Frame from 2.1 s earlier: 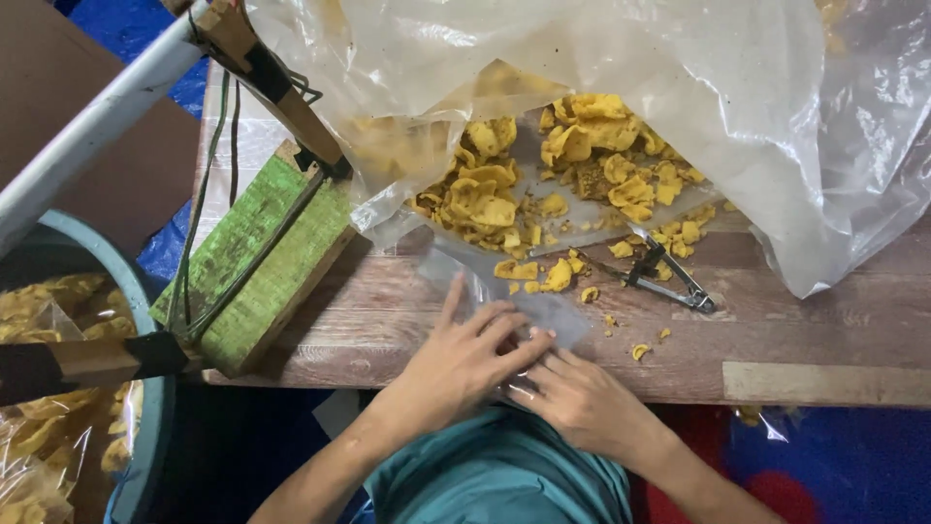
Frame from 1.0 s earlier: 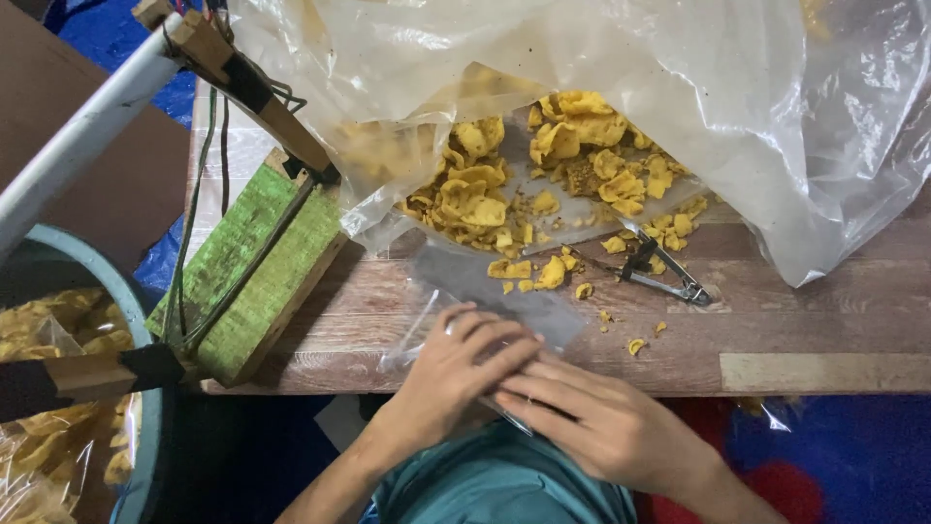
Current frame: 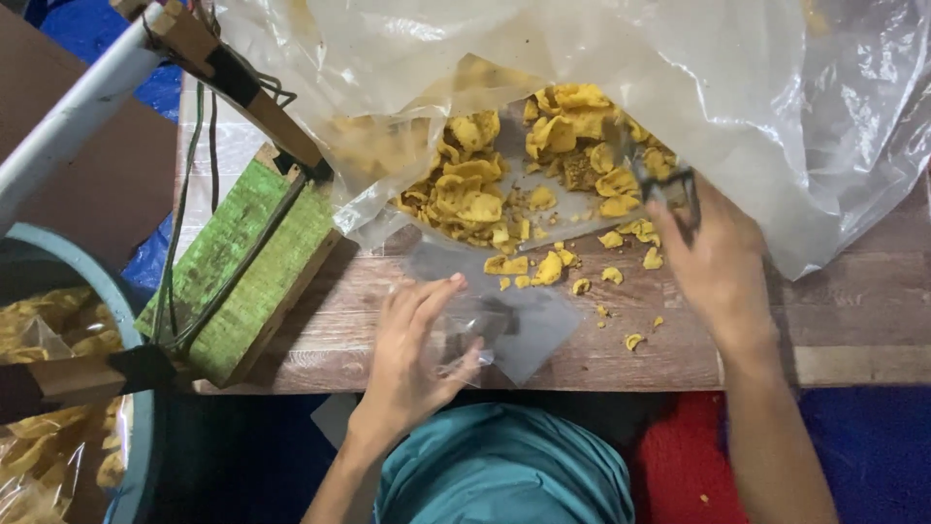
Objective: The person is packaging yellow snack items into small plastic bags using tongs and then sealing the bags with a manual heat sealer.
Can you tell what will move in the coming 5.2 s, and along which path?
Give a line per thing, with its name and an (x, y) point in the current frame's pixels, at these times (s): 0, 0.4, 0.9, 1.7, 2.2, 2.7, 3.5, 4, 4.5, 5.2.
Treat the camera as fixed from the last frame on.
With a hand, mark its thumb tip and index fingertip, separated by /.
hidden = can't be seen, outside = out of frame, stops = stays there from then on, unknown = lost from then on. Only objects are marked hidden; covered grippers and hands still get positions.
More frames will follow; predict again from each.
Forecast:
metal tongs: (663, 186) (605, 176) (593, 158) (565, 132) (546, 132) (625, 225) (598, 357) (603, 340) (571, 347) (540, 338)
small clear plastic bag: (458, 327) (444, 327) (438, 335) (432, 335) (427, 336) (424, 320) (459, 322) (462, 326) (474, 338) (473, 319)
small curled yellow chip: hidden hidden (512, 143) (512, 143) (498, 142) (551, 179) (510, 339) (518, 325) hidden hidden
left hand: (481, 344)/(453, 284) (475, 345)/(446, 287) (472, 349)/(443, 290) (470, 348)/(441, 287) (466, 348)/(437, 287) (458, 330)/(427, 275) (464, 332)/(468, 274) (462, 341)/(493, 288) (480, 358)/(519, 297) (489, 333)/(503, 299)
right hand: (651, 206)/(663, 210) (608, 209)/(630, 176) (616, 177)/(603, 204) (571, 143)/(579, 141) (560, 145)/(558, 168) (664, 247)/(652, 286) (638, 374)/(617, 361) (644, 357)/(621, 340) (597, 362)/(578, 349) (557, 354)/(547, 342)

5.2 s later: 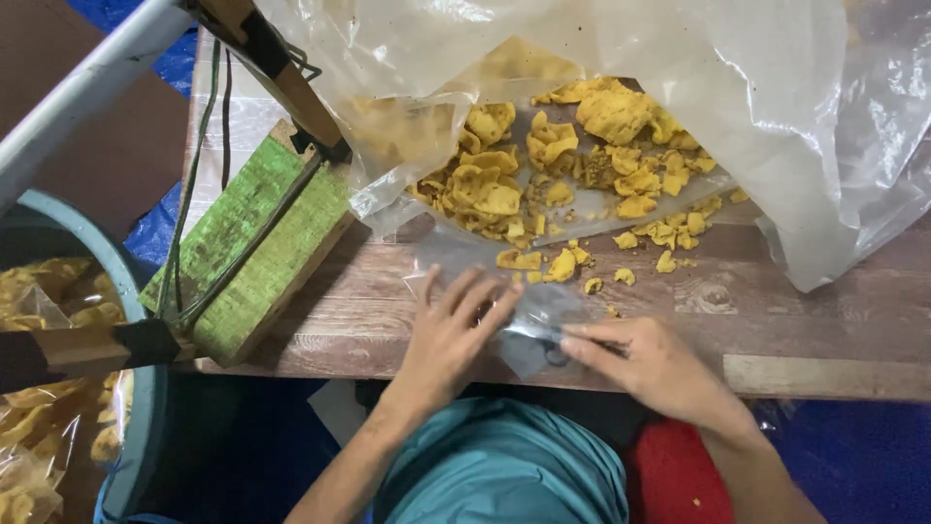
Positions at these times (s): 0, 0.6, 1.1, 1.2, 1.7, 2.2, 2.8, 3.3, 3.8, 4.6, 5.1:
metal tongs: (557, 333) (695, 197) (656, 156) (655, 151) (640, 165) (622, 158) (639, 170) (662, 327) (645, 339) (627, 326) (572, 331)
small clear plastic bag: (487, 310) (459, 290) (459, 291) (458, 290) (461, 289) (455, 289) (451, 282) (455, 283) (458, 291) (466, 285) (476, 298)
small curled yellow chip: hidden hidden (449, 300) (448, 300) (436, 292) (412, 297) (409, 284) (414, 285) (420, 291) (415, 273) (446, 289)
large flat yellow chip: (612, 114) (612, 114) (612, 114) (612, 114) (561, 115) (560, 118) (565, 119) (571, 273) (561, 299) (547, 287) (520, 294)
left hand: (502, 326)/(520, 291) (469, 309)/(454, 258) (477, 347)/(451, 253) (472, 359)/(449, 252) (461, 316)/(437, 263) (452, 312)/(408, 250) (441, 295)/(408, 247) (445, 292)/(410, 247) (441, 296)/(430, 259) (473, 330)/(454, 278) (479, 347)/(454, 263)
right hand: (573, 350)/(562, 337) (721, 229)/(705, 266) (673, 175)/(662, 220) (672, 171)/(653, 197) (654, 193)/(663, 174) (615, 187)/(630, 178) (670, 188)/(653, 227) (695, 347)/(683, 384) (677, 357)/(677, 394) (655, 338)/(656, 365) (604, 342)/(579, 343)

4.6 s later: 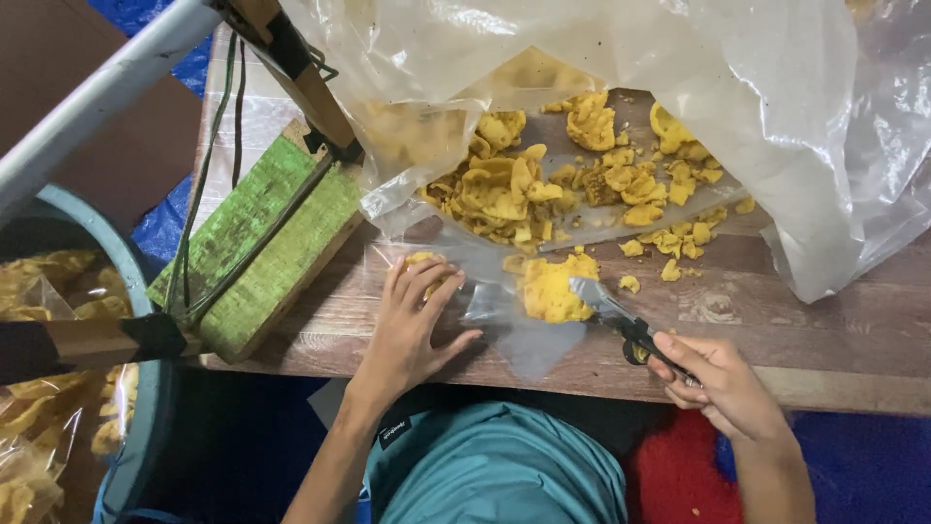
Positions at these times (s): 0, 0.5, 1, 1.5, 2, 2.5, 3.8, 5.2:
metal tongs: (633, 330) (578, 334) (576, 344) (570, 346) (572, 359) (586, 337) (573, 327) (593, 287)
small clear plastic bag: (474, 285) (485, 298) (489, 312) (486, 321) (496, 334) (489, 315) (488, 303) (485, 314)
small curled yellow chip: (425, 272) (454, 289) (455, 306) hidden hidden hidden hidden hidden
large flat yellow chip: (557, 288) (530, 294) (519, 319) (513, 329) (519, 337) (500, 318) (494, 301) (486, 315)
left hand: (480, 330)/(463, 278) (486, 348)/(464, 263) (495, 344)/(482, 276) (501, 368)/(497, 288) (513, 391)/(519, 311) (504, 366)/(497, 276) (475, 322)/(485, 269) (485, 348)/(494, 275)
right hand: (661, 343)/(661, 370) (610, 346)/(584, 347) (612, 359)/(591, 347) (604, 357)/(584, 340) (604, 371)/(585, 350) (619, 352)/(601, 332) (610, 339)/(589, 320) (608, 320)/(611, 293)

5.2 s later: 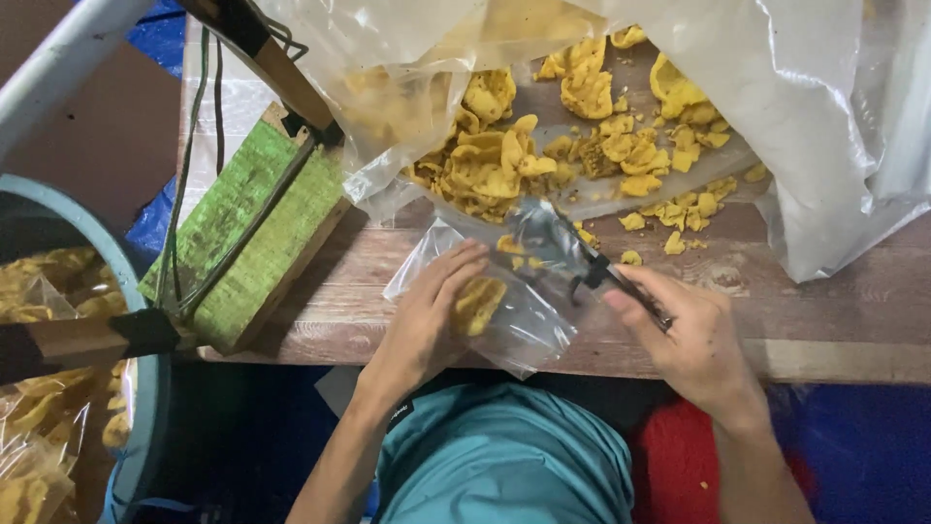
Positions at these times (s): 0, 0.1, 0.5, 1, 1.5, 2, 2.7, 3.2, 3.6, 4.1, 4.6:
metal tongs: (592, 268) (614, 239) (616, 249) (655, 186) (632, 136) (659, 131) (652, 136) (673, 279) (621, 346) (635, 354) (643, 372)
small clear plastic bag: (480, 300) (482, 293) (386, 263) (463, 295) (465, 299) (425, 277) (461, 284) (471, 285) (472, 285) (476, 287) (500, 336)
large flat yellow chip: (477, 303) (467, 297) (408, 277) (472, 320) (477, 317) (434, 287) (438, 292) (445, 276) (455, 277) (447, 278) (483, 317)
cupped yellow chip: (586, 92) (586, 92) (586, 92) (586, 92) (598, 91) (617, 91) (627, 83) (605, 213) (551, 298) (561, 308) (554, 348)
left hand: (482, 334)/(488, 259) (492, 318)/(478, 273) (345, 272)/(368, 229) (475, 319)/(472, 280) (490, 343)/(467, 273) (460, 307)/(421, 255) (463, 292)/(434, 254) (458, 290)/(426, 256) (457, 292)/(434, 258) (450, 299)/(430, 254) (469, 338)/(482, 286)
right hand: (607, 303)/(611, 274) (636, 276)/(622, 296) (625, 287)/(619, 258) (637, 219)/(678, 170) (621, 167)/(658, 124) (652, 155)/(686, 130) (644, 159)/(669, 131) (692, 318)/(647, 291) (644, 378)/(594, 352) (659, 385)/(620, 361) (674, 408)/(630, 337)

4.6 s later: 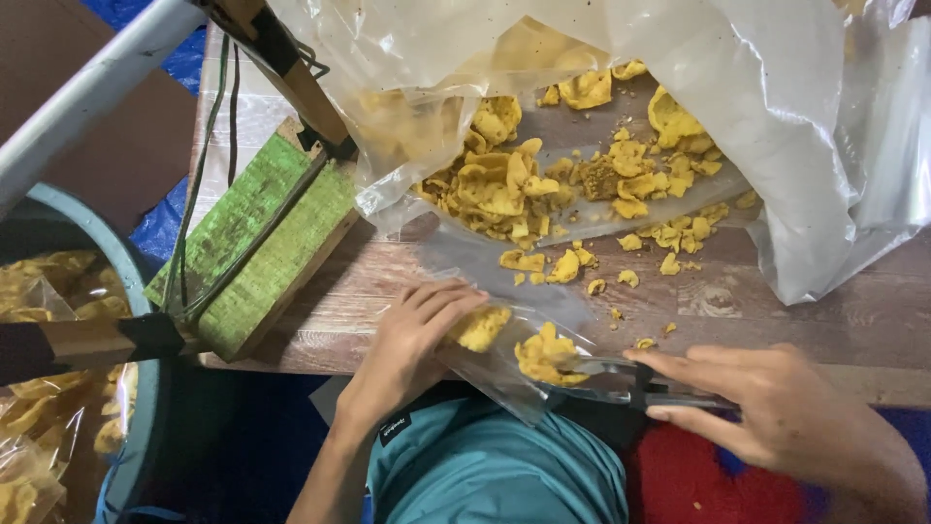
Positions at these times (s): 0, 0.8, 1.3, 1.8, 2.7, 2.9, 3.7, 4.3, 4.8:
metal tongs: (634, 384) (582, 374) (591, 372) (587, 374) (600, 131) (625, 134) (667, 323) (646, 361) (643, 368)
small clear plastic bag: (498, 346) (515, 353) (516, 352) (510, 342) (436, 298) (423, 293) (465, 286) (466, 296) (475, 305)
large flat yellow chip: (482, 327) hidden hidden hidden (447, 307) (433, 307) hidden hidden hidden
cupped yellow chip: (550, 357) (510, 359) (504, 351) (477, 347) (483, 350) (479, 330) hidden hidden hidden
wavy yellow chip: (585, 89) (585, 89) (585, 89) (585, 89) (585, 89) (594, 87) (590, 270) (570, 317) (549, 323)
left hand: (467, 348)/(481, 297) (505, 374)/(513, 323) (522, 397)/(511, 326) (513, 367)/(500, 324) (454, 336)/(444, 275) (461, 331)/(442, 288) (438, 300)/(439, 256) (461, 306)/(456, 271) (466, 322)/(468, 273)
right hand: (663, 420)/(622, 350) (604, 406)/(575, 344) (621, 405)/(589, 345) (622, 421)/(586, 335) (584, 158)/(622, 140) (606, 159)/(622, 151) (687, 346)/(645, 330) (669, 375)/(626, 370) (662, 408)/(653, 343)

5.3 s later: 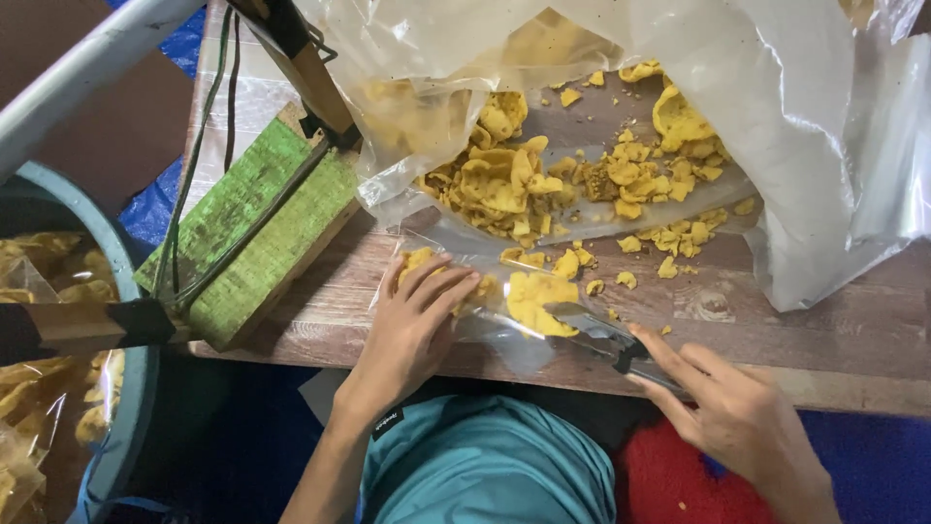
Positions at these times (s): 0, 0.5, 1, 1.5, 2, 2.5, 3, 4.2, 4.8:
metal tongs: (626, 352) (627, 354) (606, 347) (572, 342) (649, 358) (659, 224) stops
small clear plastic bag: (477, 298) (477, 298) (473, 302) (479, 302) (481, 298) (494, 343) (512, 340) (509, 327) (481, 322)
wavy yellow chip: (541, 301) (542, 314) (526, 309) (500, 305) (465, 297) (489, 349) (515, 344) (506, 327) (468, 306)
left hand: (453, 313)/(476, 278) (429, 312)/(482, 282) (449, 328)/(476, 277) (487, 342)/(493, 281) (474, 321)/(475, 287) (470, 337)/(496, 310) (479, 346)/(498, 291) (455, 322)/(461, 314) (434, 296)/(439, 288)
right hand: (639, 384)/(636, 331) (646, 389)/(634, 330) (621, 381)/(612, 328) (589, 368)/(584, 318) (661, 406)/(661, 329) (645, 252)/(693, 214) (566, 326)/(559, 326) (588, 323)/(610, 321) (545, 288)/(540, 278)

